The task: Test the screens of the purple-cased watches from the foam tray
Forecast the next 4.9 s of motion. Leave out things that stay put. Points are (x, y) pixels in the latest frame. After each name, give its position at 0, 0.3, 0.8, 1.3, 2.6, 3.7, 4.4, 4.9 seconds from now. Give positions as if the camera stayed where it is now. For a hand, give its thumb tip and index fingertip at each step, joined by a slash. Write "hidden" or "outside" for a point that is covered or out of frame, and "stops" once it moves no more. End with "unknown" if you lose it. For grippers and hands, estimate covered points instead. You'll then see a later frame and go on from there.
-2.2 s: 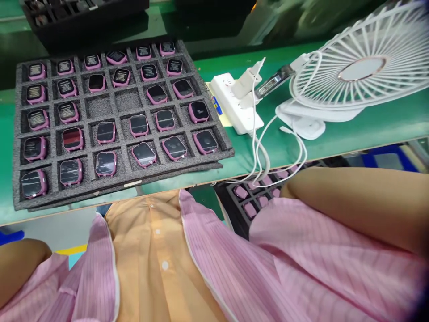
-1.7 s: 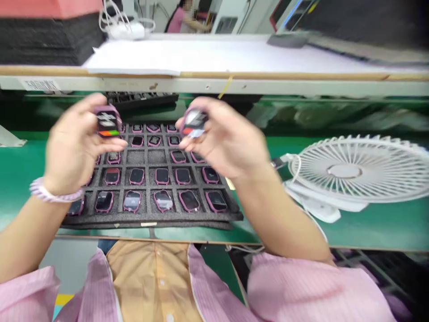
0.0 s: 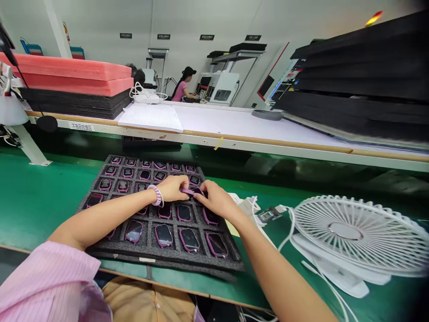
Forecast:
purple-cased smartwatch: (188, 191) (155, 167) (140, 177) (140, 183) (140, 184) (140, 183) (141, 184) (140, 180)
purple-cased smartwatch: (199, 192) (189, 178) (147, 181) (152, 180) (154, 181) (154, 181) (154, 181) (156, 178)
left hand: (186, 199)/(185, 192) (159, 167)/(158, 167) (144, 181)/(144, 174) (145, 184)/(146, 174) (147, 184)/(146, 174) (146, 184)/(146, 173) (147, 185)/(147, 175) (148, 180)/(144, 170)
right hand: (195, 195)/(197, 194) (182, 180)/(181, 180) (149, 184)/(146, 173) (156, 182)/(149, 174) (157, 184)/(149, 175) (157, 183)/(150, 174) (158, 184)/(151, 174) (158, 180)/(153, 170)

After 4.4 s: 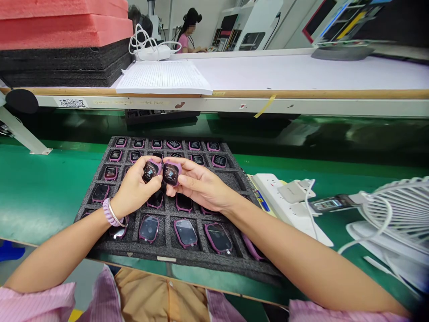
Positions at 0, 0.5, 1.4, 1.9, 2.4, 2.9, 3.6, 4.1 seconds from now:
purple-cased smartwatch: (151, 171) (150, 166) (157, 167) (156, 169) (157, 169) stops
purple-cased smartwatch: (171, 174) (172, 167) (177, 169) stops
left hand: (161, 176)/(159, 160) (161, 169)/(154, 154) (162, 175)/(159, 156) (162, 175)/(159, 159) (164, 173)/(160, 161) (161, 167)/(163, 161) (163, 173)/(164, 162) (164, 173)/(162, 161)
right hand: (178, 178)/(165, 161) (176, 169)/(167, 155) (177, 177)/(171, 159) (174, 175)/(170, 160) (174, 180)/(170, 160) (176, 166)/(173, 160) (173, 174)/(173, 161) (175, 175)/(172, 161)

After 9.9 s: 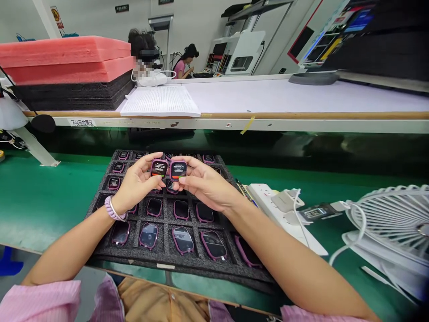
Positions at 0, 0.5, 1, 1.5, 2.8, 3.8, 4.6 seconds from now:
purple-cased smartwatch: (159, 168) (164, 172) (163, 170) (163, 162) (174, 87) (170, 73) (166, 131)
purple-cased smartwatch: (178, 170) (181, 170) (178, 170) (184, 161) (216, 82) (224, 65) (194, 131)
left hand: (165, 179)/(163, 154) (164, 175)/(166, 158) (162, 173)/(163, 157) (161, 165)/(165, 148) (180, 108)/(178, 51) (196, 95)/(178, 34) (180, 143)/(170, 112)
right hand: (177, 182)/(171, 161) (173, 176)/(173, 163) (174, 181)/(172, 162) (178, 170)/(178, 152) (229, 53)/(210, 56) (217, 91)/(207, 39) (191, 145)/(186, 115)

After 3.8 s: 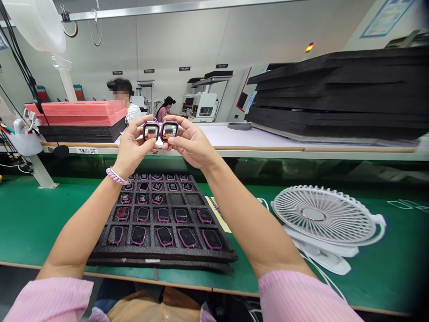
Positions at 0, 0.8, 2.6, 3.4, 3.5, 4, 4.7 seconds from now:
purple-cased smartwatch: (151, 131) (151, 155) (134, 154) (149, 180) stops
purple-cased smartwatch: (170, 131) (165, 156) (182, 156) (162, 179) stops
left hand: (162, 141)/(153, 118) (158, 162)/(153, 146) (135, 156)/(135, 146) (151, 185)/(150, 173) (152, 184)/(150, 174) (154, 182)/(152, 177) (155, 185)/(153, 175)
right hand: (166, 141)/(164, 121) (163, 162)/(161, 148) (177, 150)/(168, 152) (161, 186)/(159, 174) (160, 184)/(159, 174) stops

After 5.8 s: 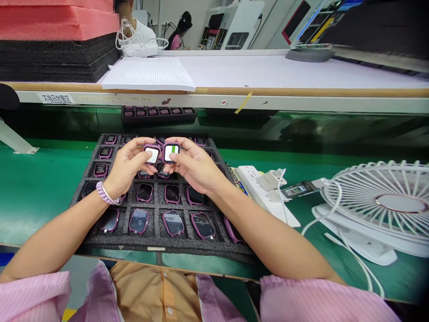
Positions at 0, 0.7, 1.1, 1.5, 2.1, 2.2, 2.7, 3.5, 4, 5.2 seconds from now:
left hand: (156, 153)/(154, 142) (160, 165)/(154, 138) (156, 159)/(154, 140) (159, 154)/(154, 143) (157, 165)/(153, 138) (157, 160)/(153, 139) (156, 155)/(151, 138) (157, 163)/(154, 139) (154, 145)/(152, 141) (154, 160)/(154, 133)
right hand: (167, 156)/(166, 143) (166, 165)/(168, 140) (168, 152)/(167, 143) (168, 151)/(167, 146) (167, 163)/(169, 142) (168, 154)/(169, 144) (165, 159)/(171, 143) (170, 147)/(173, 144) (172, 145)/(170, 145) (169, 161)/(169, 138)

